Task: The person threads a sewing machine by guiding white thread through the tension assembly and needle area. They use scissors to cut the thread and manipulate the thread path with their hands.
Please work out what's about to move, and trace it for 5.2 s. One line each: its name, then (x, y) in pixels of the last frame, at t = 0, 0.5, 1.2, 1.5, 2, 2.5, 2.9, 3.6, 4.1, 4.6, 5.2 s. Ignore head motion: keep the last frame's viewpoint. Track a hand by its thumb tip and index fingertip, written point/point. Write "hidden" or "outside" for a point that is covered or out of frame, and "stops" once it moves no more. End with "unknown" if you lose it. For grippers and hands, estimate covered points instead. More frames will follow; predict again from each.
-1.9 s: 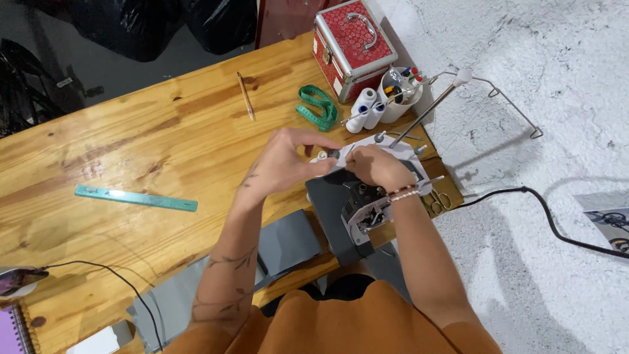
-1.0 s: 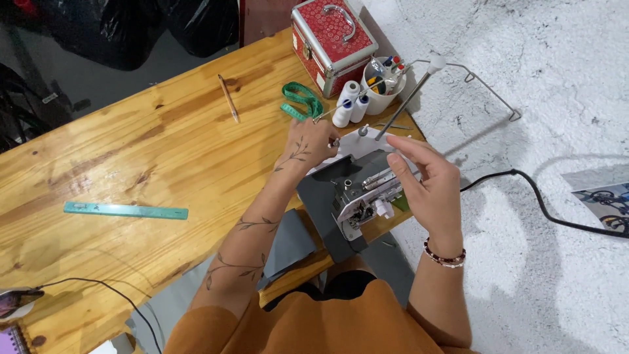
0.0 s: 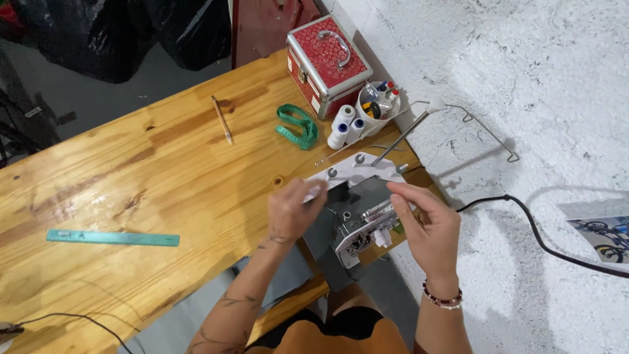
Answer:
white thread strand: (354, 185) (378, 177) (372, 164) (368, 161) (378, 151) (396, 156) (391, 163) (377, 153) (363, 150) (404, 140) (363, 147)
left hand: (326, 191)/(325, 187) (353, 177)/(360, 175) (349, 172)/(348, 170) (340, 145)/(341, 147) (331, 123)/(333, 119) (357, 125)/(356, 109) (367, 149)/(362, 134) (346, 157)/(347, 146) (325, 120)/(321, 108) (374, 99)/(375, 86) (313, 111)/(313, 97)
right hand: (394, 195)/(389, 186) (403, 188)/(399, 180) (405, 187)/(401, 177) (400, 185)/(397, 177) (430, 181)/(431, 175) (443, 187)/(448, 188) (423, 189)/(427, 187) (409, 159)/(412, 155) (400, 182)/(400, 174) (429, 184)/(439, 181) (409, 179)/(415, 180)

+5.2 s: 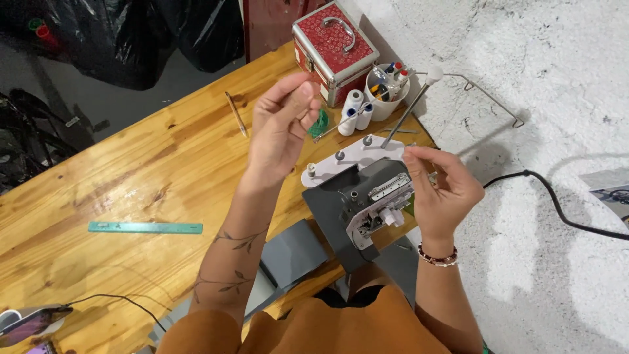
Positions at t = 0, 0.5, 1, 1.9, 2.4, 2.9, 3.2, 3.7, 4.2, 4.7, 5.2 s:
white thread strand: (359, 120) (366, 136) (369, 127) (373, 121) (367, 119) (372, 122) (368, 116) (364, 113) (400, 135) (430, 172) (397, 196)
left hand: (308, 89)/(308, 76) (340, 121)/(335, 108) (348, 107)/(338, 102) (354, 101)/(339, 106) (344, 94)/(332, 103) (349, 100)/(334, 110) (353, 102)/(339, 116) (359, 108)/(349, 116) (322, 86)/(325, 75) (421, 180)/(427, 180) (400, 188)/(407, 186)
right hand: (405, 149)/(412, 150) (395, 148)/(401, 147) (395, 141)/(401, 140) (387, 137)/(394, 137) (384, 139)/(390, 136) (384, 140)/(390, 138) (378, 125)/(381, 121) (371, 116)/(372, 112) (404, 137)/(408, 133) (432, 168)/(440, 162) (390, 200)/(395, 194)

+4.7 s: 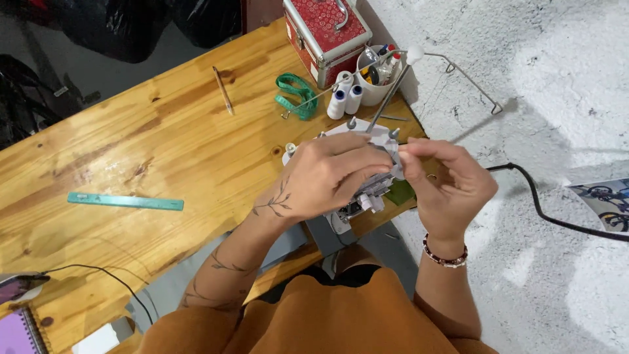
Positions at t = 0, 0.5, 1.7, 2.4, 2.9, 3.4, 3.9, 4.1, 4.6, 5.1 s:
white thread strand: (396, 155) (368, 180) (461, 173) (452, 204) (454, 202) (457, 206) (400, 185) (382, 190) (380, 199) (377, 199)
left hand: (385, 162)/(391, 162) (368, 171)/(375, 170) (464, 170)/(468, 177) (437, 195)/(434, 199) (429, 199)/(427, 205) (457, 210)/(464, 212) (387, 192)/(387, 201) (384, 176)/(392, 183) (380, 206)/(379, 206) (376, 210)/(374, 205)
right hand: (400, 151)/(409, 145) (364, 185)/(369, 179) (466, 170)/(465, 174) (477, 208)/(468, 212) (495, 199)/(488, 197) (457, 218)/(466, 203) (415, 180)/(412, 182) (385, 203)/(374, 207) (388, 189)/(386, 195) (387, 190)/(379, 194)

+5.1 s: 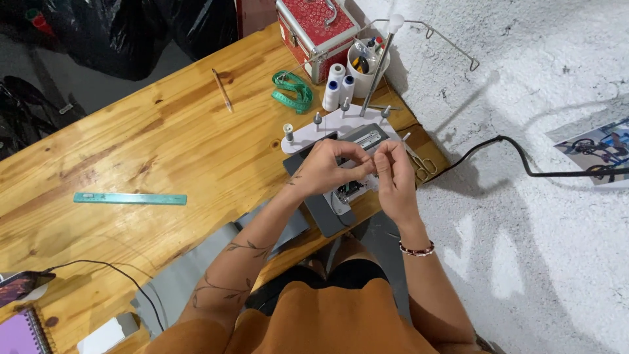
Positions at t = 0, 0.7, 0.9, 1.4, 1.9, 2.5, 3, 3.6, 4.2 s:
metal scissors with gold handles: (418, 161) (418, 161) (418, 161) (418, 161) (418, 161) (418, 161) (418, 161) (418, 161) (439, 164)
white thread strand: (374, 160) (383, 151) (377, 154) (376, 157) (372, 163) (386, 165) (408, 167) (415, 159) (419, 156)
left hand: (374, 170)/(372, 167) (368, 156)/(376, 150) (369, 158)/(375, 156) (366, 161)/(369, 159) (368, 165)/(368, 160) (363, 154)/(367, 153) (385, 171)/(393, 163) (411, 160)/(418, 156) (414, 155)/(417, 155)
right hand: (384, 151)/(376, 157) (392, 151)/(384, 156) (384, 152)/(374, 157) (385, 152)/(385, 153) (373, 162)/(375, 164) (447, 163)/(442, 169) (467, 169)/(460, 174) (448, 160)/(444, 164) (436, 186)/(446, 192)

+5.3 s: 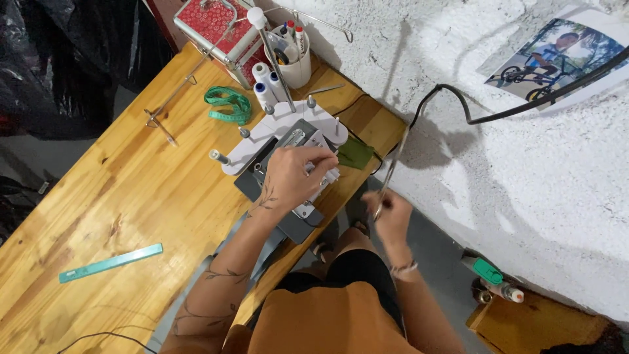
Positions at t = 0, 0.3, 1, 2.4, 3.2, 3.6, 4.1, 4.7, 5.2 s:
metal scissors with gold handles: (388, 177) (381, 144) (360, 125) stops
white thread strand: (338, 161) (337, 159) (313, 143) (192, 142) (185, 95) (184, 111) (211, 128) (231, 143) (224, 141)
left hand: (332, 157)/(336, 157) (331, 158)/(338, 158) (313, 141)/(315, 138) (189, 143)/(188, 138) (188, 91)/(182, 86) (184, 110)/(181, 105) (211, 128)/(210, 126) (228, 142)/(233, 141) (225, 142)/(226, 141)
right hand: (362, 190)/(366, 202) (383, 159)/(391, 165) (352, 178)/(349, 172) (283, 129)/(283, 127) (343, 145)/(341, 144) (358, 156)/(358, 155) (325, 135)/(329, 137) (344, 88)/(342, 87) (242, 51)/(234, 54)

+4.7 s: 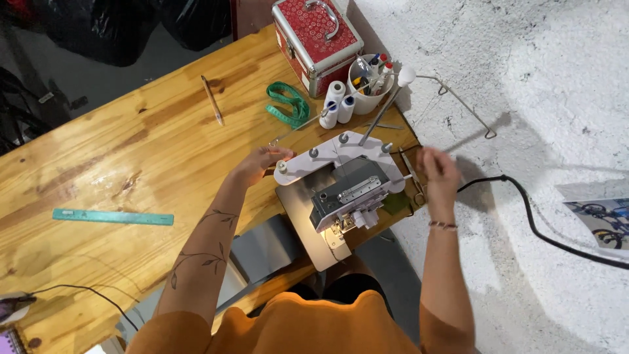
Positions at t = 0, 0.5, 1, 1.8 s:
left hand: (291, 154)/(293, 153) (286, 151)/(285, 149) (247, 186)/(244, 184) (260, 261)/(261, 257)
right hand: (428, 152)/(424, 149) (365, 94)/(352, 90) (365, 114)/(370, 117) (395, 178)/(402, 187)

